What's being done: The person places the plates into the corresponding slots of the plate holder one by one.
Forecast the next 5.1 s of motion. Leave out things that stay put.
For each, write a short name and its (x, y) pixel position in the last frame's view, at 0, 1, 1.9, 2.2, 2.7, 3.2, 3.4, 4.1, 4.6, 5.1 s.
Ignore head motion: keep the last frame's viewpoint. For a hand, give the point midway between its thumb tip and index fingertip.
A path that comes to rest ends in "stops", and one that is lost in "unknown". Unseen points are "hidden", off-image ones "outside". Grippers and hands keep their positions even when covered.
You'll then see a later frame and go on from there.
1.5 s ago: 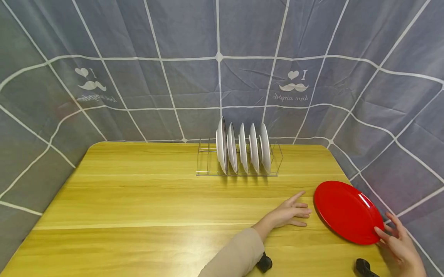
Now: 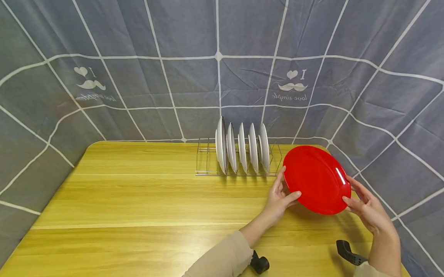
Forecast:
red plate: (316, 179) (246, 137) (182, 121) (196, 131) (210, 140) (210, 144) (211, 144) (203, 137) (197, 131) (196, 132)
wire plate rack with white plates: (240, 153) (240, 153) (240, 153) (240, 153) (240, 153) (240, 153) (240, 153) (236, 156) (229, 159) (230, 160)
left hand: (292, 179) (224, 142) (163, 126) (186, 134) (208, 143) (211, 150) (214, 156) (199, 150) (191, 144) (233, 174)
right hand: (342, 188) (290, 153) (277, 153) (277, 153) (276, 153) (277, 153) (276, 153) (268, 171) (254, 182) (264, 165)

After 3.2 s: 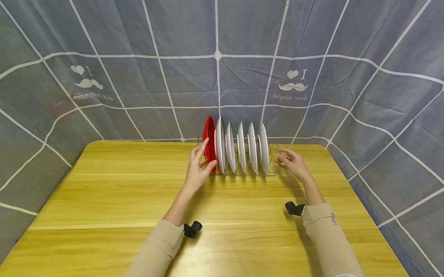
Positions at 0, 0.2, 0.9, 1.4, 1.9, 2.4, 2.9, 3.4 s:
red plate: (210, 144) (210, 144) (202, 137) (196, 131) (195, 132) (195, 132) (195, 129) (215, 115)
wire plate rack with white plates: (239, 153) (239, 153) (235, 156) (229, 160) (229, 160) (229, 160) (226, 159) (223, 163)
left hand: (210, 150) (213, 156) (198, 150) (190, 144) (233, 175) (252, 182) (243, 188) (218, 194)
right hand: (276, 153) (276, 153) (267, 171) (253, 182) (264, 165) (261, 167) (258, 174) (241, 189)

